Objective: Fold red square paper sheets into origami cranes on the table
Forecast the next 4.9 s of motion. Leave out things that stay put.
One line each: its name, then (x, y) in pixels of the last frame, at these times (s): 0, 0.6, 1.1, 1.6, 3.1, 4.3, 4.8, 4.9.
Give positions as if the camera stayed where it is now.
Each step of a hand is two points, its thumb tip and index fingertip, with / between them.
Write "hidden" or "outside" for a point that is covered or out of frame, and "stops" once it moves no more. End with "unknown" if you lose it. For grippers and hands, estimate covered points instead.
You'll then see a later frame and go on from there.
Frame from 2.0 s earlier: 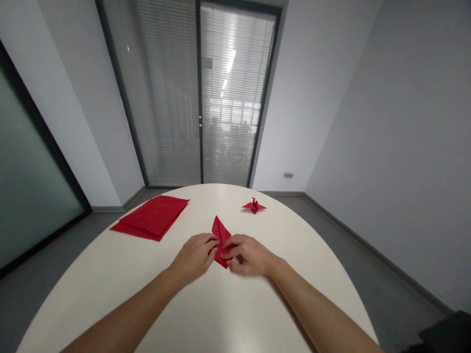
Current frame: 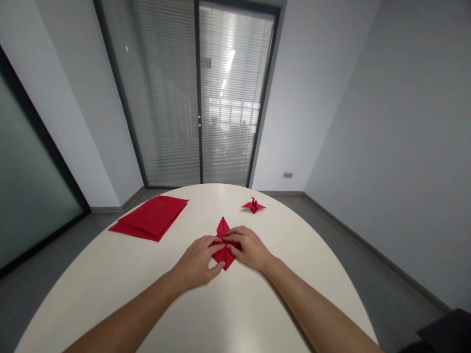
left hand: (221, 262)/(227, 248) (219, 262)/(228, 254) (218, 264)/(233, 262) (214, 270)/(229, 276) (217, 273)/(231, 270) (220, 265)/(228, 260) (217, 254)/(225, 249) (215, 251)/(223, 249)
right hand: (230, 246)/(222, 240) (230, 247)/(222, 238) (229, 246)/(222, 243) (230, 247)/(223, 241) (238, 244)/(228, 239) (237, 247)/(233, 249) (236, 241)/(232, 243) (236, 240)/(233, 243)

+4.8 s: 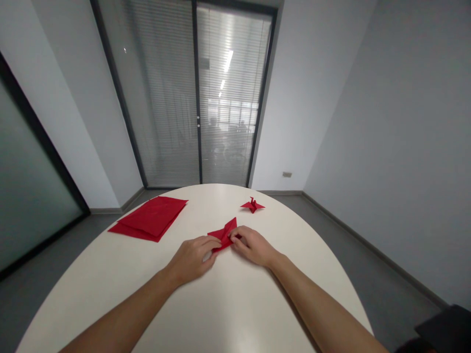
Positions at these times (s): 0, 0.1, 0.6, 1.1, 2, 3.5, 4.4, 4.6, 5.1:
partly folded red origami paper: (224, 236) (225, 235) (226, 236) (228, 238) (228, 247) (223, 237) stops
left hand: (215, 252)/(223, 248) (213, 249)/(221, 247) (208, 239)/(215, 237) (208, 235)/(210, 235) (209, 243)/(213, 241) (214, 252)/(220, 247) (211, 246)/(215, 247) (210, 245)/(216, 241) (210, 248)/(220, 244)
right hand: (234, 239)/(230, 241) (234, 239)/(231, 241) (234, 241)/(228, 234) (232, 236)/(229, 233) (233, 242)/(235, 244) (229, 254)/(222, 245) (230, 240)/(225, 233) (231, 239)/(225, 230) (229, 242)/(223, 242)

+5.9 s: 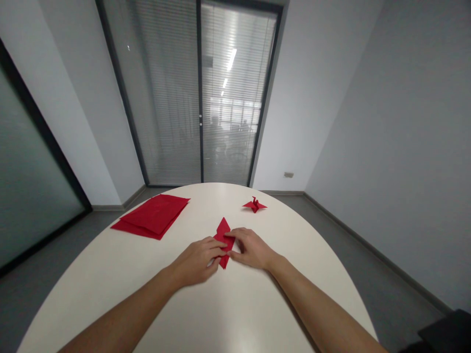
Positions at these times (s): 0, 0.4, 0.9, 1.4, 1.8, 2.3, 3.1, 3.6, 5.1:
partly folded red origami paper: (224, 241) (225, 242) (224, 242) (223, 240) (221, 240) (219, 240) (217, 238) (217, 236) (219, 232)
left hand: (218, 259)/(229, 257) (217, 259)/(229, 256) (218, 259)/(229, 257) (217, 259)/(231, 250) (217, 258)/(227, 250) (219, 257)/(226, 248) (219, 254)/(224, 247) (216, 245)/(221, 242) (211, 252)/(224, 243)
right hand: (230, 253)/(224, 236) (226, 268)/(221, 234) (239, 237)/(235, 233) (231, 251)/(224, 240) (230, 256)/(222, 243) (230, 254)/(224, 248) (227, 255)/(225, 251) (231, 247)/(226, 244) (230, 251)/(223, 248)

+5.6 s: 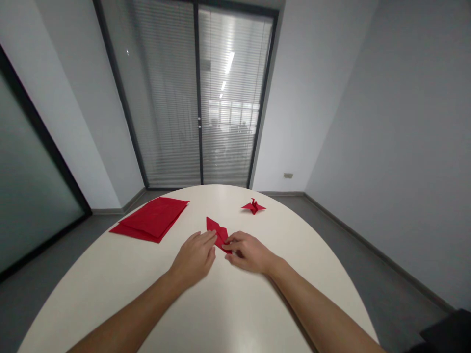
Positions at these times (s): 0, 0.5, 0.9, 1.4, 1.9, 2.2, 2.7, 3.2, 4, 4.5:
partly folded red origami paper: (220, 235) (220, 235) (219, 235) (219, 235) (218, 236) (218, 235) (226, 243) (225, 246) stops
left hand: (212, 250)/(221, 241) (218, 259)/(227, 248) (217, 259)/(227, 250) (218, 262)/(228, 245) (217, 263)/(228, 246) (218, 262)/(228, 246) (219, 265)/(233, 255) (220, 258)/(230, 243) (215, 255)/(224, 235) (212, 251)/(219, 252)
right hand: (228, 258)/(221, 250) (231, 259)/(228, 260) (231, 258)/(233, 263) (233, 254)/(235, 261) (235, 257)/(227, 258) (234, 259)/(227, 257) (233, 243)/(226, 232) (230, 248)/(225, 232) (236, 252)/(224, 240) (238, 250)/(232, 247)

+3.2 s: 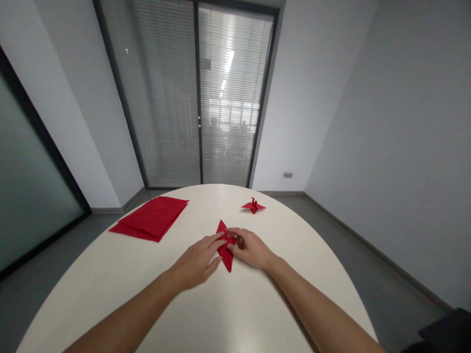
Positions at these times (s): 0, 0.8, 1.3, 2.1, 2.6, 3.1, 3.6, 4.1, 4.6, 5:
partly folded red origami paper: (225, 245) (223, 247) (223, 245) (225, 250) (226, 253) (227, 255) (228, 255) (224, 251) (224, 250) (228, 245)
left hand: (219, 258)/(230, 243) (214, 254)/(223, 234) (212, 251)/(218, 251) (213, 244)/(213, 246) (214, 242)/(213, 244) (215, 242)/(218, 241) (216, 241)/(213, 240) (209, 241)/(208, 242) (210, 241)/(212, 239) (219, 250)/(225, 246)
right hand: (230, 247)/(225, 231) (236, 251)/(224, 240) (238, 249)/(232, 247) (233, 240)/(233, 240) (232, 240)/(233, 239) (230, 239)/(229, 238) (228, 240)/(226, 240) (221, 261)/(223, 230) (224, 261)/(223, 229) (226, 251)/(227, 227)

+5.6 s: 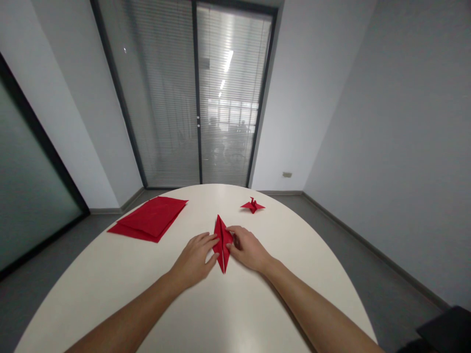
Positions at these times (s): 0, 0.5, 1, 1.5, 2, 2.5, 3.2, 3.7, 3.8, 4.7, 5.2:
left hand: (216, 254)/(223, 241) (218, 256)/(226, 246) (220, 256)/(228, 245) (215, 258)/(230, 250) (215, 260)/(226, 245) (212, 251)/(218, 245) (211, 248)/(215, 247) (209, 250)/(216, 251) (208, 251)/(217, 253) (214, 257)/(226, 251) (214, 258)/(229, 249)
right hand: (230, 245)/(226, 230) (228, 249)/(224, 238) (228, 255)/(226, 249) (231, 249)/(226, 245) (227, 261)/(220, 238) (227, 253)/(219, 241) (229, 245)/(227, 249) (233, 245)/(228, 245) (233, 244)/(227, 245) (229, 247)/(221, 242) (226, 262)/(224, 239)

